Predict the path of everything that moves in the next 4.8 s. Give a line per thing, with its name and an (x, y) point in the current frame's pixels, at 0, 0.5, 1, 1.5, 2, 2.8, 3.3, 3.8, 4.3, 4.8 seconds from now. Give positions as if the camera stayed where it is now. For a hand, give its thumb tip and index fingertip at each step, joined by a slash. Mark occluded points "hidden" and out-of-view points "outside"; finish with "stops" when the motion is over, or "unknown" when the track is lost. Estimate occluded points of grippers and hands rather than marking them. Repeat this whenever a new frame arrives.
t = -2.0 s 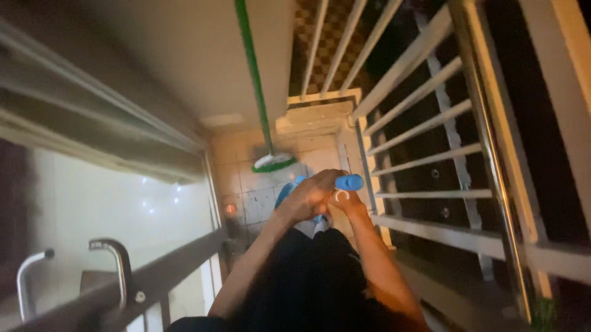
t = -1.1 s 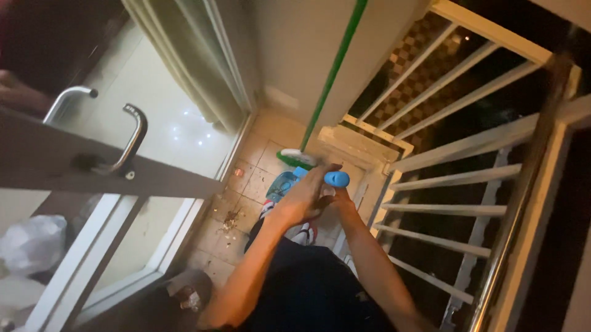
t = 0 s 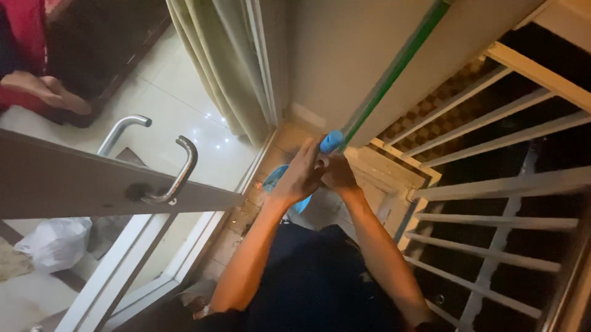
teal dustpan with long blue-tipped handle: (291, 180) (283, 155) (286, 145) (290, 135) (289, 137) (293, 136) (293, 139) (295, 142) (292, 142) (296, 137)
left hand: (324, 171)/(325, 136) (312, 146)/(316, 116) (325, 122)/(322, 91) (322, 102)/(323, 72) (322, 92)/(320, 68) (323, 92)/(319, 74) (319, 105)/(315, 86) (317, 102)/(313, 88) (317, 104)/(310, 81) (316, 89)/(298, 73)
right hand: (316, 165)/(318, 160) (308, 146)/(309, 139) (318, 127)/(314, 118) (319, 109)/(323, 111) (314, 112)/(317, 112) (313, 101)/(314, 99) (313, 112)/(313, 106) (310, 110)/(311, 107) (310, 114)/(311, 109) (314, 115)/(313, 103)

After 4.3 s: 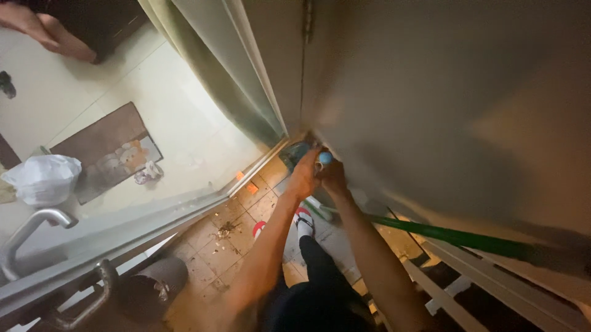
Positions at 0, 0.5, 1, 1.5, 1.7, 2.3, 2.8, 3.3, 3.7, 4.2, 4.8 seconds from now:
green broom with gray handle cap: (411, 227) (411, 227) (411, 227) (411, 227) (411, 227) (402, 211) (386, 236) (339, 261) (301, 290) (242, 327) outside
left hand: (318, 177)/(319, 148) (313, 184)/(297, 158) (299, 237)/(301, 221) (314, 268)/(320, 254) (329, 275)/(337, 258) (402, 245)/(398, 212) (389, 249)/(383, 238) (347, 275)/(339, 257) (307, 306)/(309, 294) outside/(244, 324) outside
right hand: (314, 169)/(317, 161) (312, 183)/(317, 168) (314, 225)/(320, 207) (375, 254)/(388, 239) (407, 257)/(437, 235) (432, 237)/(453, 206) (405, 270)/(400, 251) (338, 311)/(336, 306) outside outside outside

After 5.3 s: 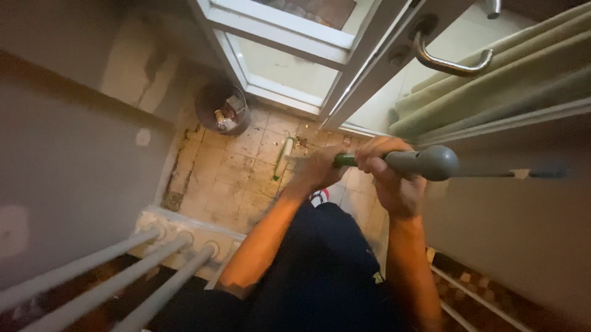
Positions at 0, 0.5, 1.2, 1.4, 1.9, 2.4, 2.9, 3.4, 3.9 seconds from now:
green broom with gray handle cap: (342, 160) (336, 159) (313, 147) (300, 139) (291, 134) (295, 137) (313, 137) (341, 145) (359, 153)
left hand: (351, 163)/(344, 159) (339, 155)/(340, 154) (318, 146)/(317, 145) (307, 141)/(312, 137) (304, 136)/(299, 137) (313, 139)/(308, 140) (327, 137)/(325, 139) (347, 145)/(344, 145) (366, 152)/(365, 151)
right hand: (374, 161)/(373, 162) (361, 163)/(367, 172) (328, 147)/(327, 149) (312, 139)/(311, 136) (299, 125)/(296, 131) (305, 123)/(303, 140) (325, 125)/(323, 135) (358, 128)/(363, 154) (383, 140)/(386, 163)

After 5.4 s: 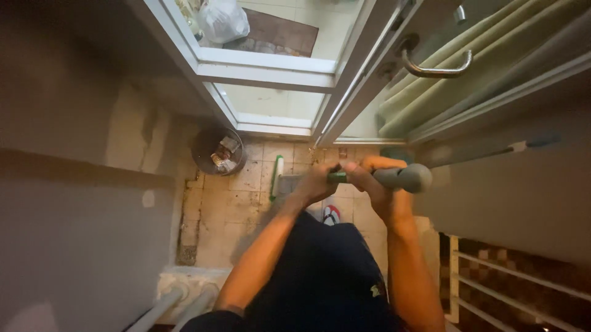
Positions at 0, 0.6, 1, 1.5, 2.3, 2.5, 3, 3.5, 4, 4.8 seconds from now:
green broom with gray handle cap: (335, 176) (318, 177) (334, 173) (364, 170) (402, 169) (396, 165) (379, 161) (340, 157) (325, 154) (375, 154)
left hand: (340, 174)/(341, 172) (322, 176)/(324, 171) (336, 174)/(335, 171) (361, 168)/(363, 154) (396, 169)/(400, 159) (388, 165)/(386, 162) (373, 169)/(373, 164) (342, 153)/(347, 147) (332, 152)/(337, 149) (379, 153)/(380, 148)
right hand: (349, 164)/(360, 185) (332, 165)/(334, 176) (350, 160)/(353, 173) (388, 155)/(392, 166) (432, 154)/(450, 174) (420, 155)/(437, 172) (394, 148)/(404, 169) (349, 151)/(353, 152) (338, 149)/(338, 153) (400, 146)/(401, 150)

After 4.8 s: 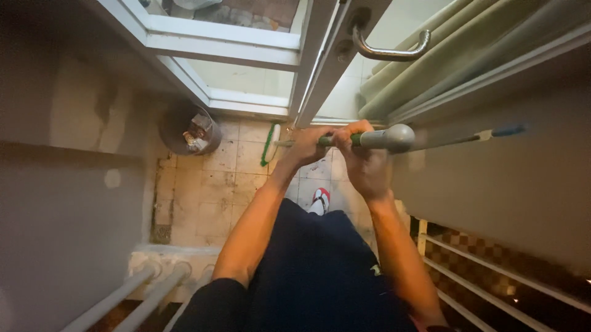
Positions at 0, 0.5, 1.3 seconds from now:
green broom with gray handle cap: (324, 141) (359, 150) (387, 160)
left hand: (335, 139)/(338, 133) (370, 145)/(365, 144) (390, 155)/(378, 162)
right hand: (339, 136)/(341, 140) (379, 140)/(378, 144) (406, 156)/(409, 159)

